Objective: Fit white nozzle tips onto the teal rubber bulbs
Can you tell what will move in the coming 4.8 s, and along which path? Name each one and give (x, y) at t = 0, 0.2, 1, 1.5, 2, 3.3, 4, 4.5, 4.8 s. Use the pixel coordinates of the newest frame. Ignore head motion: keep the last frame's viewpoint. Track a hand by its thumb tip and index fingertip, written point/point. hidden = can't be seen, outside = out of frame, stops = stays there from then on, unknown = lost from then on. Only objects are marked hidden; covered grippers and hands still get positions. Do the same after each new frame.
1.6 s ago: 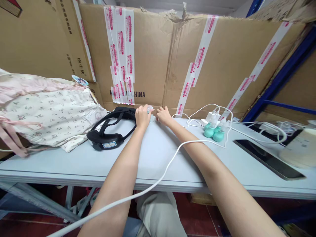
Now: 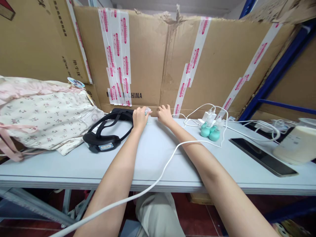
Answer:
teal rubber bulb: (146, 113) (146, 113) (147, 113) (147, 113) (144, 113) (155, 114) (156, 117) (156, 118) (157, 114)
clear plastic cap: (148, 111) (154, 114) (158, 119) (149, 110) (146, 108) (161, 113) (160, 117) (161, 113) (162, 111)
left hand: (150, 111)/(147, 111) (154, 116)/(156, 115) (160, 119)/(158, 119) (154, 110)/(148, 112) (147, 112)/(145, 107) (161, 116)/(161, 113) (163, 119)/(162, 120) (161, 121)/(161, 117) (161, 116)/(161, 112)
right hand: (157, 114)/(156, 115) (157, 110)/(155, 112) (164, 124)/(162, 121) (162, 124)/(163, 121) (162, 124)/(163, 122) (163, 115)/(162, 111) (163, 116)/(162, 116) (163, 117)/(162, 118) (166, 110)/(164, 112)

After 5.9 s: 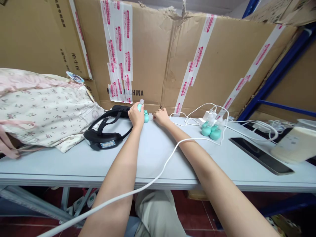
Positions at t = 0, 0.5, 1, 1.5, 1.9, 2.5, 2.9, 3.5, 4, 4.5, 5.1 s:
teal rubber bulb: (139, 107) (141, 108) (142, 108) (143, 108) (154, 109) (148, 107) (147, 105) (145, 110) (143, 110) (145, 112) (146, 120)
clear plastic cap: (142, 101) (143, 102) (144, 103) (146, 104) (157, 107) (167, 100) (152, 116) (151, 118) stops
left hand: (142, 105)/(141, 103) (143, 106)/(142, 104) (144, 107)/(143, 104) (146, 108)/(144, 105) (154, 111)/(153, 105) (150, 103)/(146, 107) (150, 101)/(147, 104) (149, 110)/(145, 111) (147, 110)/(142, 111) (149, 112)/(144, 113) (149, 118)/(145, 114)
right hand: (154, 118)/(154, 119) (156, 118)/(155, 118) (156, 118)/(155, 119) (156, 115)/(155, 116) (154, 105)/(153, 106) (168, 102)/(165, 97) (153, 121)/(150, 118) (152, 120)/(149, 118) stops

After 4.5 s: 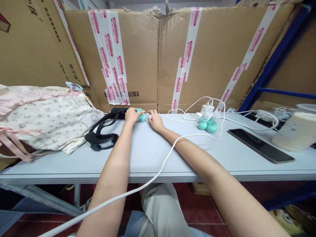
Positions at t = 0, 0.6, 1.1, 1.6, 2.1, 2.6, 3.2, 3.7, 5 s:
teal rubber bulb: (139, 112) (141, 120) stops
teal rubber bulb: hidden hidden hidden hidden hidden (162, 115) (155, 110) (160, 114) (160, 116)
white nozzle tip: hidden hidden hidden hidden hidden hidden (171, 109) (168, 113) (167, 115)
left hand: (145, 111)/(141, 113) (146, 118)/(142, 113) (145, 122)/(141, 116) (146, 112)/(139, 111) (147, 108)/(145, 109) (168, 116)/(164, 114) (162, 108)/(159, 112) (167, 113)/(167, 113) (166, 117)/(163, 118)
right hand: (149, 118)/(147, 113) (150, 118)/(146, 115) (150, 119)/(146, 116) (188, 99)/(186, 97) (201, 109)/(200, 109) (167, 110)/(167, 110) (171, 107)/(171, 108) (170, 110)/(165, 113) (165, 113)/(166, 116)

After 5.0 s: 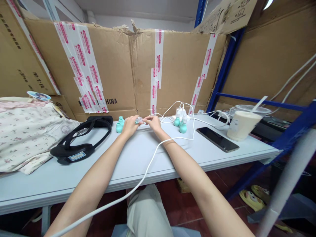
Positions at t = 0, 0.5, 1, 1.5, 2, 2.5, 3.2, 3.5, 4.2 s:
teal rubber bulb: (137, 121) (137, 121) (136, 120) (136, 119) (136, 119) (136, 119) (128, 117) (113, 114) (112, 115)
white nozzle tip: (143, 120) (142, 119) (142, 118) (142, 118) (142, 117) (142, 117) (151, 114) (145, 120) (131, 121)
left hand: (142, 122)/(140, 123) (142, 121)/(140, 122) (142, 119)/(139, 120) (141, 119)/(139, 119) (141, 119)/(138, 119) (142, 119)/(139, 120) (131, 116)/(130, 116) (116, 112)/(113, 113) (114, 111)/(112, 111)
right hand: (142, 119)/(143, 121) (142, 119)/(142, 119) (142, 119)/(141, 118) (142, 118)/(142, 117) (143, 117)/(142, 116) (143, 117)/(142, 117) (150, 113)/(151, 112) (144, 121)/(144, 120) (132, 121)/(131, 122)

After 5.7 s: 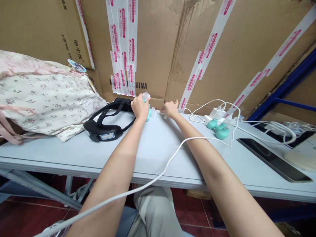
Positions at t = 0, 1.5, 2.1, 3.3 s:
white nozzle tip: (161, 112) (166, 122) (167, 124) hidden
right hand: (162, 111)/(162, 111) (168, 123)/(168, 123) (169, 126)/(168, 125) (169, 110)/(168, 110)

